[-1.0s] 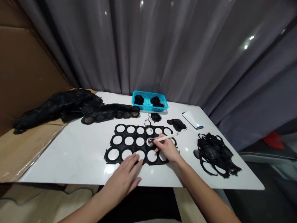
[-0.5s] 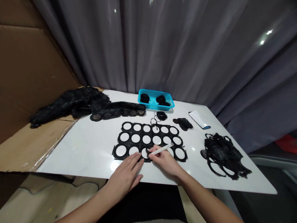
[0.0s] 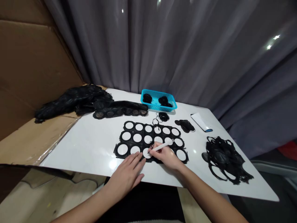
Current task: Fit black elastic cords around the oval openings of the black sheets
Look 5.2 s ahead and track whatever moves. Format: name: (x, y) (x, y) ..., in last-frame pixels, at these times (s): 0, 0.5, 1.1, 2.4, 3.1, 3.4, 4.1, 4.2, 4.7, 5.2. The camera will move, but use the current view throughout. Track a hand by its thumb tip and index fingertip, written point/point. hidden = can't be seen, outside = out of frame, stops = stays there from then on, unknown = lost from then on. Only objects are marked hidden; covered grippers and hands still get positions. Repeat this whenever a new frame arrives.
white pen-shaped tool: (161, 146) (161, 153) (172, 130) (168, 120) (161, 121) (166, 118) (156, 130) (153, 132) (162, 110) (145, 124)
thin black elastic loops: (150, 149) (149, 151) (165, 129) (162, 116) hidden hidden hidden hidden hidden hidden
left hand: (142, 172)/(147, 160) (141, 172)/(147, 161) (139, 172)/(146, 161) (142, 158)/(147, 147) (149, 127)/(151, 121) (145, 133)/(148, 128) (143, 144)/(147, 134) (142, 144)/(147, 134) (142, 143)/(145, 133) (135, 143)/(136, 133)
right hand: (150, 150)/(155, 153) (150, 156)/(154, 160) (165, 129)/(167, 133) (165, 119)/(164, 122) (153, 126)/(156, 127) (155, 120)/(159, 123) (149, 131)/(151, 134) (148, 132)/(149, 135) (153, 112)/(158, 115) (137, 128)/(140, 129)

